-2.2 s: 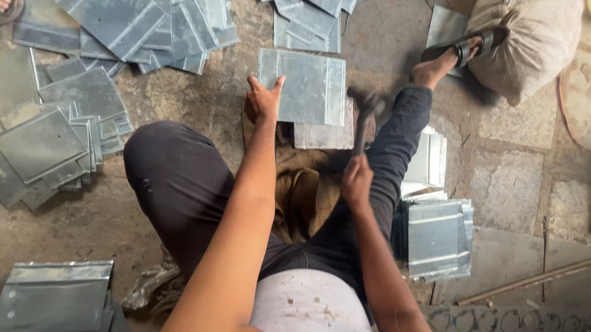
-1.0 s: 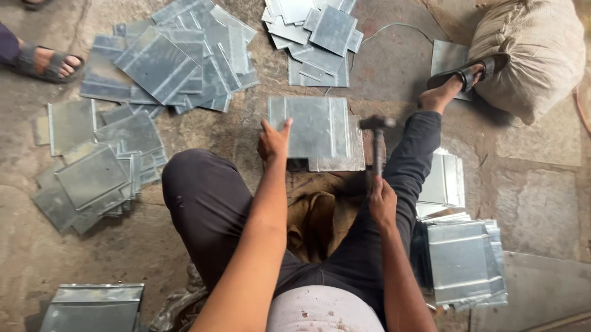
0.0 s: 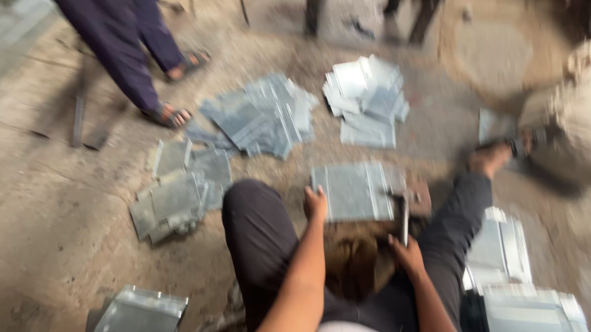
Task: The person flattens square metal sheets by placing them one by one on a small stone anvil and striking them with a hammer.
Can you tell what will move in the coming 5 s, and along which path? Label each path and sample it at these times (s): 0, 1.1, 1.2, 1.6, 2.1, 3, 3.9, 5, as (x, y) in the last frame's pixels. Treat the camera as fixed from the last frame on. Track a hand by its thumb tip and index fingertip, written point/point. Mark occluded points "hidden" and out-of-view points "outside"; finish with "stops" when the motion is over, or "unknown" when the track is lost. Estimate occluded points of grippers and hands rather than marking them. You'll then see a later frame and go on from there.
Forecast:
ball-peen hammer: (404, 212) (395, 214) (397, 211) (415, 215) (415, 215) (415, 215) (401, 202) (386, 219)
square ridged metal sheet: (353, 192) (288, 132) (275, 123) stops
square ridged metal sheet: (522, 315) (522, 315) (522, 315) (522, 315) (522, 315) (457, 206) (349, 203) (347, 185)
left hand: (320, 185)/(312, 189) (287, 164)/(279, 166) (300, 165)/(285, 164) (314, 202)/(308, 201) (315, 205)/(311, 203) (331, 191)/(332, 194) (320, 205)/(306, 205) (333, 185)/(307, 176)
right hand: (389, 235)/(393, 240) (388, 249)/(401, 233) (388, 247)/(400, 230) (410, 235)/(421, 225) (451, 326)/(498, 325) (471, 229)/(483, 226) (398, 231)/(407, 226) (380, 250)/(391, 230)

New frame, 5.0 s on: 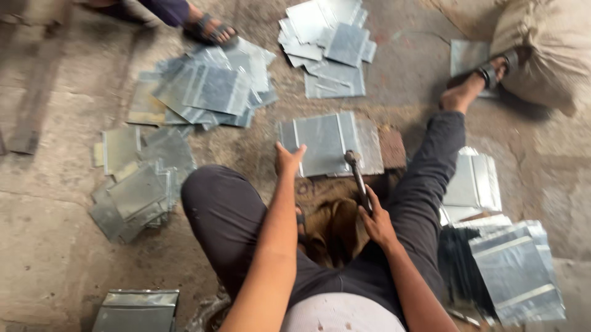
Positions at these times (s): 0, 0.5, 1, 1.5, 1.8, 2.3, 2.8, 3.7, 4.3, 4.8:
ball-peen hammer: (358, 179) (365, 176) (368, 176) (367, 177) (371, 178) (369, 178) (368, 179) (369, 183) (377, 180) (375, 183)
left hand: (305, 145)/(277, 141) (305, 146)/(272, 133) (304, 149)/(273, 137) (305, 150)/(274, 138) (307, 151)/(276, 139) (307, 151)/(277, 140) (308, 151)/(278, 141) (311, 155)/(282, 146) stops
right hand: (360, 206)/(369, 183) (361, 198)/(363, 199) (364, 194)/(371, 184) (362, 196)/(367, 188) (366, 195)/(366, 193) (367, 194)/(366, 193) (366, 195)/(364, 197) (367, 201)/(371, 181) (377, 200)/(386, 184) (376, 201)/(387, 184)

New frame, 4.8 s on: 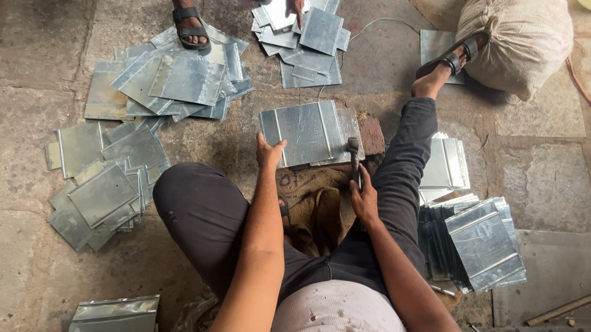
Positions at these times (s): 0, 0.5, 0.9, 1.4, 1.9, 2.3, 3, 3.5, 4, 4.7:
ball-peen hammer: (355, 162) (356, 164) (379, 149) (370, 157) (355, 152) (360, 128) (368, 130) (361, 168) (352, 166) (345, 177)
left hand: (285, 141)/(256, 131) (285, 142)/(258, 132) (285, 143)/(259, 133) (284, 144)/(259, 133) (287, 144)/(261, 134) (287, 145)/(261, 135) (291, 144)/(263, 137) (290, 144)/(266, 139) (290, 141)/(265, 135) (296, 147)/(266, 135)
right hand: (352, 181)/(362, 162) (353, 181)/(362, 164) (374, 179)/(384, 158) (366, 185)/(375, 166) (361, 171)/(363, 155) (362, 149)/(365, 136) (366, 150)/(369, 142) (356, 198)/(366, 186) (353, 191)/(360, 176) (345, 200)/(349, 181)

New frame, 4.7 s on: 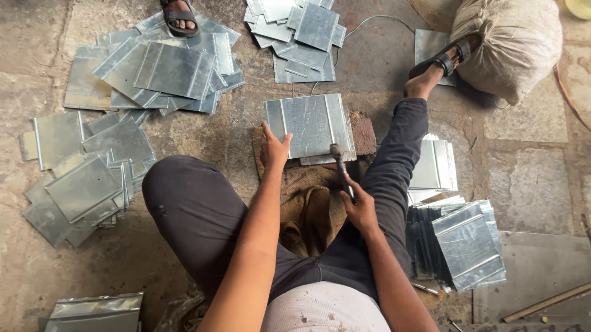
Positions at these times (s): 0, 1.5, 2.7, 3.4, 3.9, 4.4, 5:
ball-peen hammer: (342, 170) (343, 166) (343, 165) (343, 165) (345, 164) (372, 154) (359, 157)
right hand: (340, 192)/(346, 174) (341, 192)/(346, 187) (339, 192)/(345, 193) (339, 193)/(345, 194) (342, 198)/(347, 199) (373, 188)/(363, 198) (365, 188)/(359, 200)

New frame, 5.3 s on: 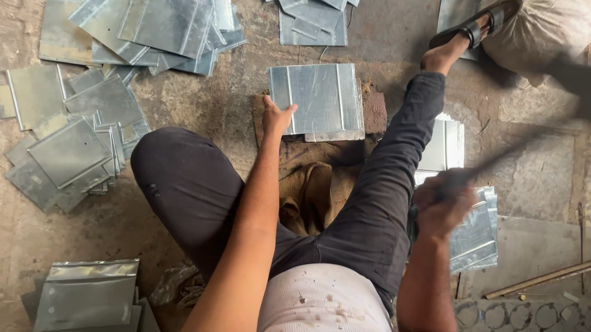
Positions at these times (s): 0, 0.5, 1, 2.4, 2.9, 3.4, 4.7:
ball-peen hammer: (526, 138) (360, 133) (469, 181) (554, 217) (442, 83) (384, 131) (358, 147)
right hand: (458, 196)/(437, 184) (367, 168)/(364, 174) (400, 189)/(400, 171) (498, 204)/(481, 176) (414, 159)/(415, 148) (378, 161)/(379, 158) (364, 178)/(360, 187)

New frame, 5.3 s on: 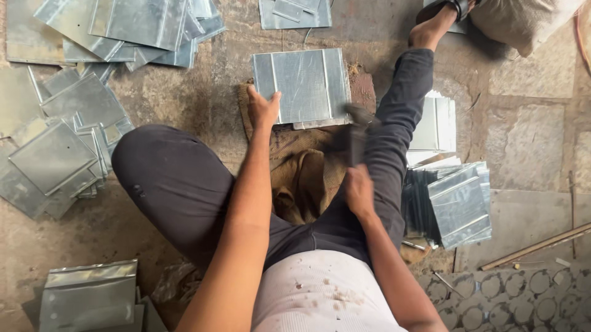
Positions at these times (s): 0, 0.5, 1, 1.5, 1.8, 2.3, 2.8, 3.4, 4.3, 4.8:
ball-peen hammer: (357, 138) (505, 184) (438, 87) (352, 126) (511, 125) (411, 94) (336, 119) (519, 199) (339, 110) (537, 188)
right hand: (361, 169)/(355, 172) (422, 185)/(407, 169) (416, 156)/(395, 155) (360, 157)/(355, 167) (438, 160)/(416, 151) (401, 140)/(386, 152) (346, 143)/(342, 153) (437, 162)/(421, 143) (352, 141)/(355, 137) (467, 170)/(455, 142)

